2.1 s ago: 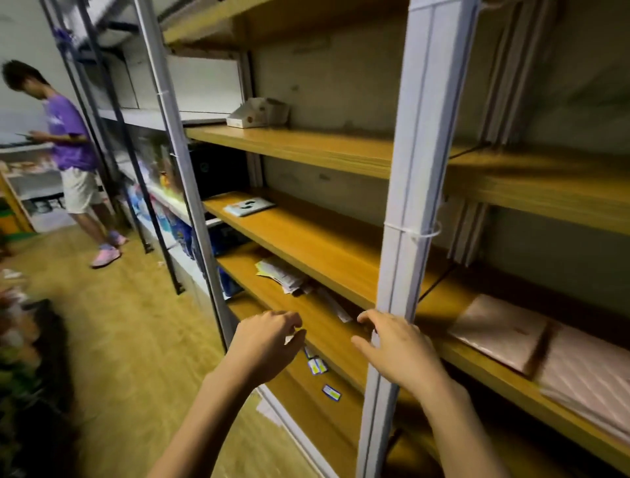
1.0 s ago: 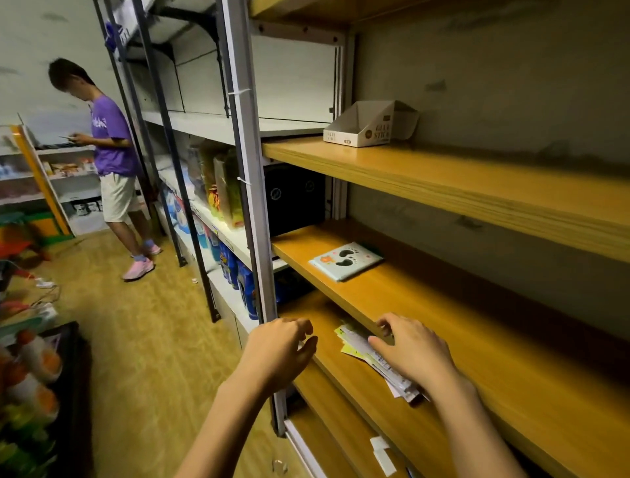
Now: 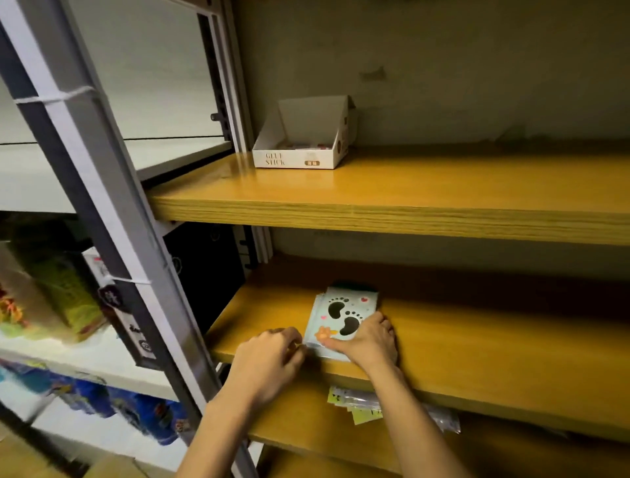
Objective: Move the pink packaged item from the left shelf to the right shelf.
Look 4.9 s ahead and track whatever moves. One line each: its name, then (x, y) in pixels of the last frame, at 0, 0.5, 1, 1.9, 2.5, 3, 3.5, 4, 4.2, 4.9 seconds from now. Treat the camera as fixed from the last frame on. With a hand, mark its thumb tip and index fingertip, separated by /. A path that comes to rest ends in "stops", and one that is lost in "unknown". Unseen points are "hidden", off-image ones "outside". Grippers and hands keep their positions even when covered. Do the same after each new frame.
mint footprint package with orange bear: (344, 320) (438, 327) outside hidden outside outside outside stops
left hand: (311, 338)/(307, 327) (390, 330)/(387, 319) outside unknown
right hand: (318, 333)/(374, 314) (459, 333)/(458, 334) outside unknown

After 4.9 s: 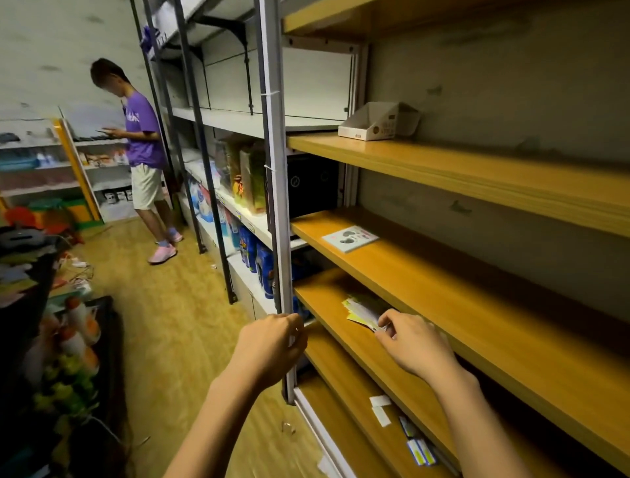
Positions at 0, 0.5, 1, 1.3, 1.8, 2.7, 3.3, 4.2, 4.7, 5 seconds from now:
mint Happy Day footprint package: (350, 238) (350, 238) (350, 238) (346, 233) (351, 244) (490, 403) hidden hidden hidden hidden
left hand: (311, 324)/(307, 322) (299, 248)/(298, 249) (307, 221)/(310, 223) (312, 218)/(316, 220) (325, 219)/(331, 220) (451, 323)/(464, 330) outside unknown
right hand: (374, 323)/(376, 315) (344, 245)/(358, 244) (335, 227)/(368, 232) (321, 227)/(365, 227) (345, 238)/(363, 242) (496, 400)/(519, 423) unknown

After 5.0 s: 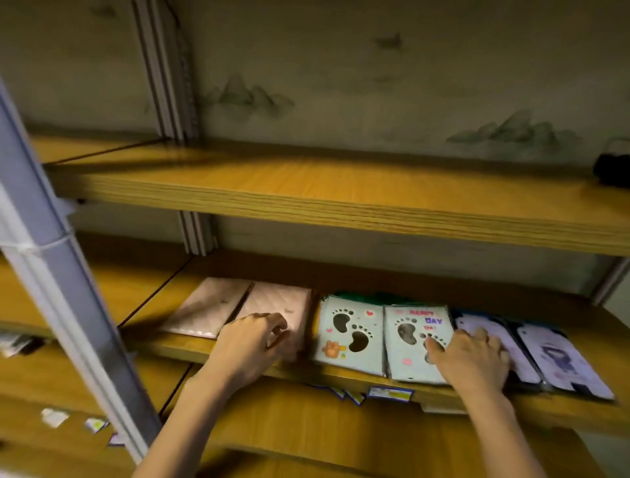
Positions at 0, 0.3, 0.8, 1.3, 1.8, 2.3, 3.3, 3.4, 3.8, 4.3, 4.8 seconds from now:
left hand: (295, 327)/(292, 319) (261, 321)/(260, 313) (218, 302)/(226, 294) (229, 310)/(250, 294) (188, 305)/(189, 302) (190, 314)/(182, 287) (253, 333)/(252, 294) (253, 333)/(251, 295) (259, 321)/(263, 281) (332, 341)/(330, 307) (333, 339)/(326, 303)
right hand: (427, 334)/(456, 339) (400, 319)/(420, 306) (273, 310)/(301, 300) (267, 312)/(296, 300) (200, 310)/(233, 287) (196, 311)/(220, 283) (267, 319)/(294, 296) (265, 318)/(292, 294) (317, 325)/(334, 304) (349, 331)/(374, 304) (355, 325)/(372, 301)

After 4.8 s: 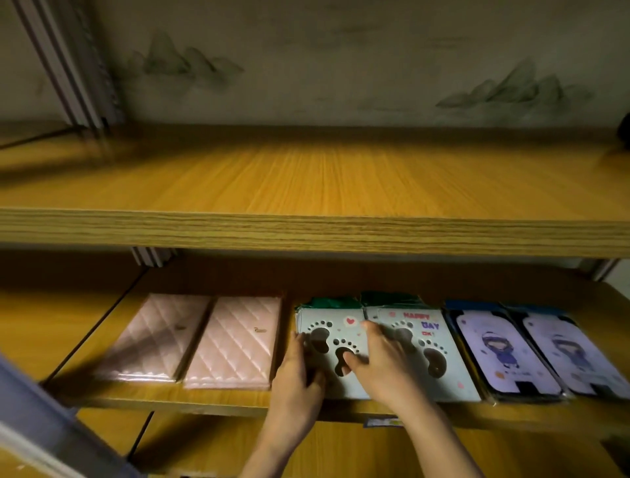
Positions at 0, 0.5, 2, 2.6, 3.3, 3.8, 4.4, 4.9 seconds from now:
mint Happy Day footprint package: (421, 352) (421, 352) (408, 346) (416, 349) stops
purple cartoon girl package: (502, 351) (502, 351) (502, 351) (502, 351) (492, 344) (493, 342) (532, 335) (578, 350)
left hand: (318, 365)/(306, 320) (315, 365)/(303, 320) (412, 355)/(405, 325) (409, 359)/(392, 319) (517, 355)/(478, 322) (511, 354)/(486, 327) (560, 348)/(510, 307) (612, 353)/(607, 331)
right hand: (343, 346)/(361, 310) (342, 345)/(355, 312) (423, 345)/(427, 306) (433, 351)/(432, 306) (523, 361)/(516, 325) (520, 355)/(513, 316) (575, 338)/(569, 300) (613, 364)/(603, 325)

